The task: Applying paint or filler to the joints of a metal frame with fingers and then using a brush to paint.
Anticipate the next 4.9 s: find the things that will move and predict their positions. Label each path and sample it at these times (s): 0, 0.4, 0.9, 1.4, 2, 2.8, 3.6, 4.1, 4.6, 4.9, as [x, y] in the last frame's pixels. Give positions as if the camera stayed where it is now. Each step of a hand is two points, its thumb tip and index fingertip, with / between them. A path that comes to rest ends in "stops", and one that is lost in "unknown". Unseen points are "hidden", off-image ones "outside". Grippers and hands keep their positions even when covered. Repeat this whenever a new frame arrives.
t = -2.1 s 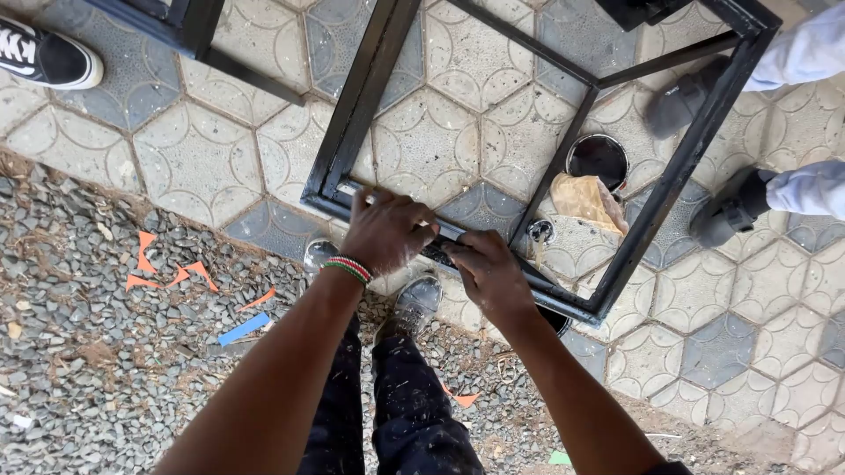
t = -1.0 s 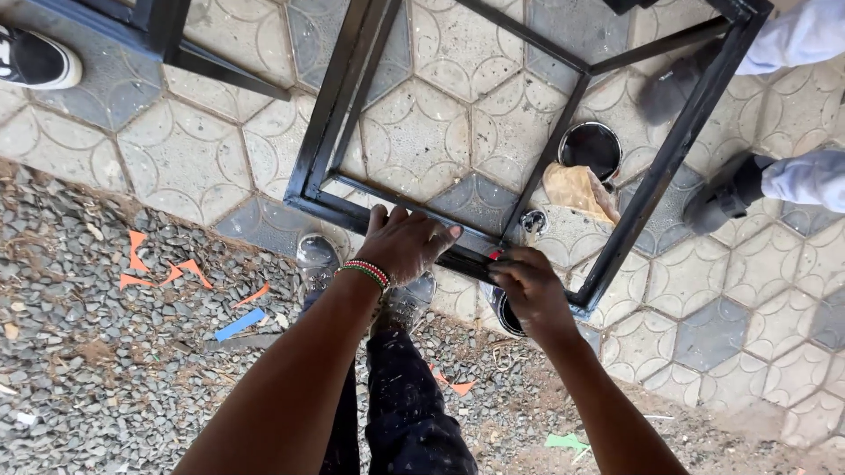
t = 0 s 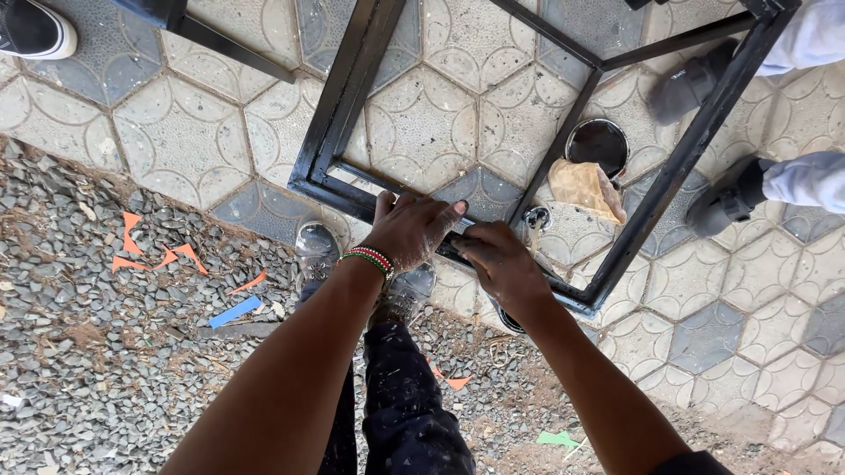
small dark lump of filler: [457, 239] [478, 252] [487, 248] [463, 245] [511, 268] [483, 249] [510, 260] [549, 225] hidden hidden
left hand: [463, 203]/[448, 226] [469, 207]/[453, 223] [439, 227]/[454, 194] [460, 207]/[450, 215] [471, 220]/[453, 231] [471, 223]/[453, 233] [464, 226]/[453, 232] [458, 239]/[449, 241] [493, 250]/[477, 238] [482, 214]/[472, 221]
right hand: [463, 251]/[457, 247] [481, 261]/[480, 259] [479, 254]/[478, 246] [468, 272]/[471, 272] [514, 284]/[514, 276] [484, 259]/[482, 244] [505, 272]/[509, 260] [548, 222]/[550, 219] [541, 230]/[541, 224] [530, 222]/[528, 224]

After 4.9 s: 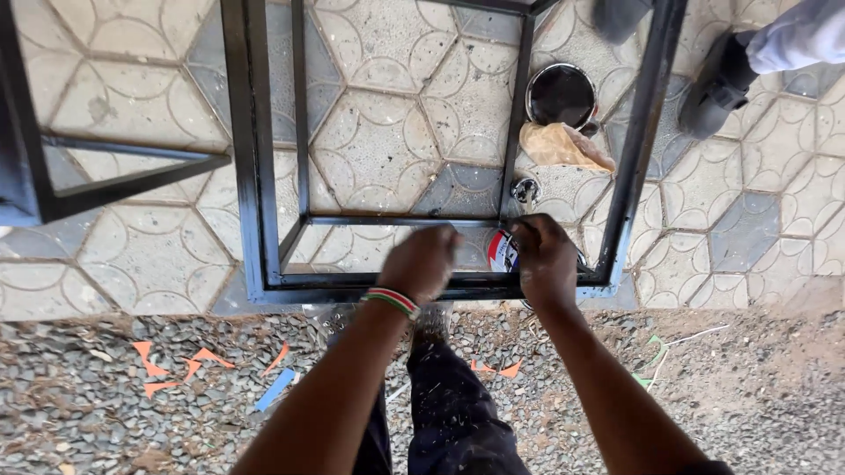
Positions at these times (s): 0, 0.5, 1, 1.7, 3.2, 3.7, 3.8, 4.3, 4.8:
left hand: [462, 242]/[455, 248] [418, 191]/[420, 200] [409, 189]/[414, 190] [406, 161]/[396, 164] [493, 306]/[498, 295] [449, 309]/[445, 290] [435, 310]/[427, 291] [386, 311]/[374, 289] [471, 291]/[465, 282]
right hand: [515, 225]/[515, 227] [444, 210]/[447, 213] [433, 215]/[446, 214] [411, 196]/[413, 191] [542, 235]/[544, 253] [545, 236]/[548, 256] stops

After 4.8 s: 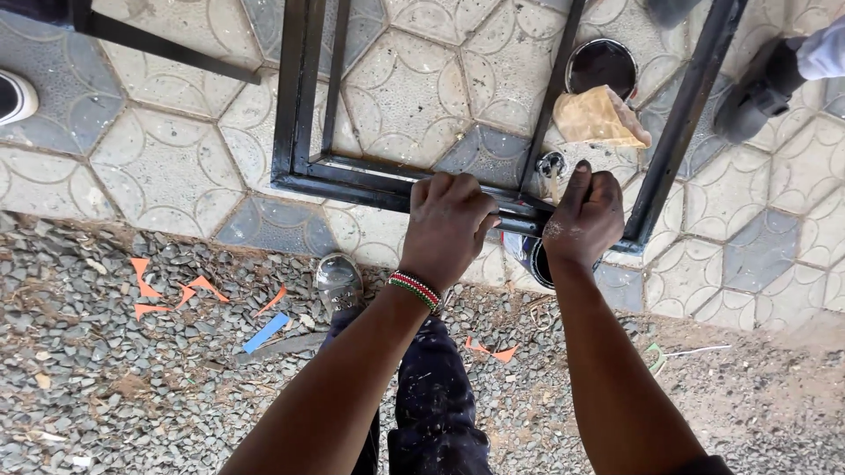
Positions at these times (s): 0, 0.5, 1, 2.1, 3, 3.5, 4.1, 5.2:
small dark lump of filler: hidden hidden hidden [462, 212] [410, 206] [408, 214] [462, 220] [443, 214]
left hand: [494, 222]/[489, 210] [378, 186]/[373, 186] [308, 166]/[254, 139] [342, 228]/[351, 240] [344, 160]/[323, 187] stops
right hand: [587, 167]/[582, 198] [586, 166]/[582, 200] [584, 162]/[578, 194] [464, 210]/[458, 201] [418, 217]/[406, 208] [414, 222]/[402, 217] [469, 222]/[458, 217] [453, 215]/[437, 215]

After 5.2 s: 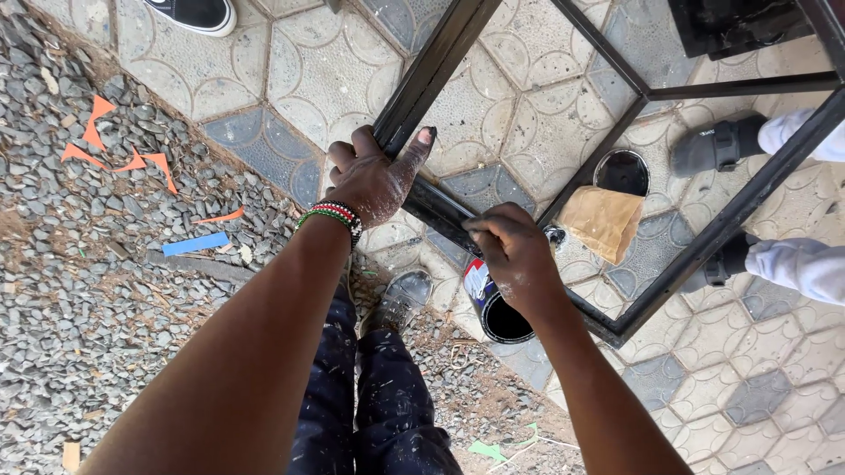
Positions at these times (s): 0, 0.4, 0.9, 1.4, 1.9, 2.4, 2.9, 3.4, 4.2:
small dark lump of filler: [471, 228] [443, 209] [497, 246] [471, 213] [427, 188] [391, 161] [390, 162] [394, 180] [421, 183]
left hand: [431, 131]/[375, 142] [428, 129]/[375, 143] [426, 131]/[373, 143] [413, 121]/[375, 140] [379, 111]/[376, 137] [375, 103]/[382, 132] [370, 101]/[382, 136] [385, 97]/[383, 134] [384, 101]/[385, 138]
right hand: [480, 234]/[465, 226] [463, 222]/[435, 209] [514, 251]/[493, 248] [461, 224]/[461, 205] [433, 198]/[425, 184] [391, 168]/[386, 150] [387, 171]/[386, 167] [392, 188]/[390, 185] [420, 185]/[429, 182]

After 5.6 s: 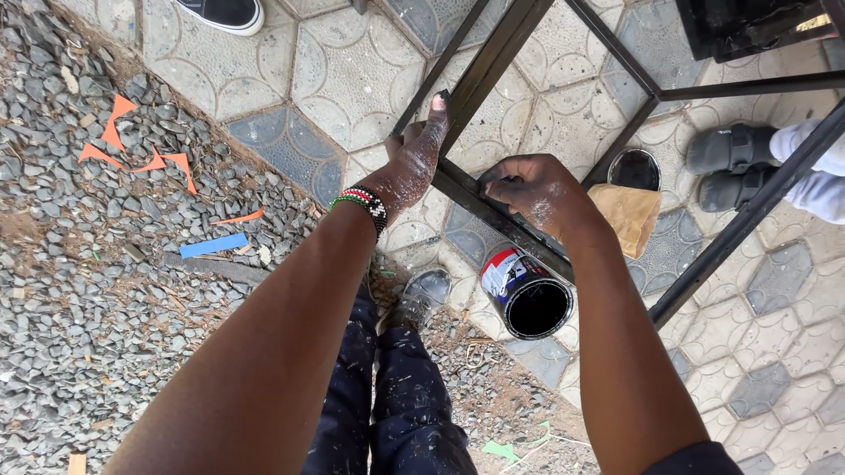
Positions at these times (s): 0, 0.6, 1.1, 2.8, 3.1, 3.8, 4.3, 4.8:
small dark lump of filler: [486, 187] [488, 183] [496, 182] [506, 164] [513, 165] [511, 176] [511, 180] [510, 172]
left hand: [439, 93]/[429, 131] [441, 95]/[430, 132] [441, 98]/[429, 133] [422, 119]/[423, 132] [435, 157]/[415, 125] [437, 111]/[434, 114] [417, 194]/[422, 178] [465, 233]/[473, 202]
right hand: [488, 192]/[485, 186] [500, 188]/[491, 180] [490, 181]/[493, 177] [486, 160]/[491, 156] [497, 161]/[503, 161] [501, 166]/[507, 173] stops

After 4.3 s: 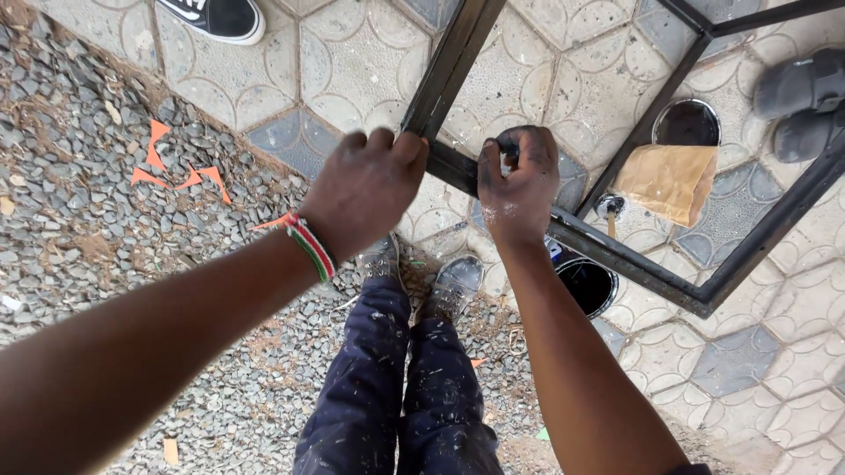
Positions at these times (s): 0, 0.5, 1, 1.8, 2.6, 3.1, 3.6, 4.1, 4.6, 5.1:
small dark lump of filler: [508, 152] [509, 144] [528, 145] [535, 144] [524, 144] [464, 164] [434, 157] [423, 161] [430, 134] [418, 153]
left hand: [407, 180]/[412, 161] [463, 216]/[470, 180] [464, 176]/[432, 193] [474, 203]/[487, 197] [429, 65]/[440, 107] [399, 96]/[404, 152] [380, 94]/[390, 152] stops
right hand: [499, 139]/[503, 148] [497, 138]/[503, 144] [514, 135]/[517, 141] [525, 128]/[522, 142] [512, 128]/[507, 147] [469, 172]/[466, 151] [427, 165]/[427, 149] [424, 165]/[424, 160] [432, 136]/[429, 129] [426, 175]/[410, 157]

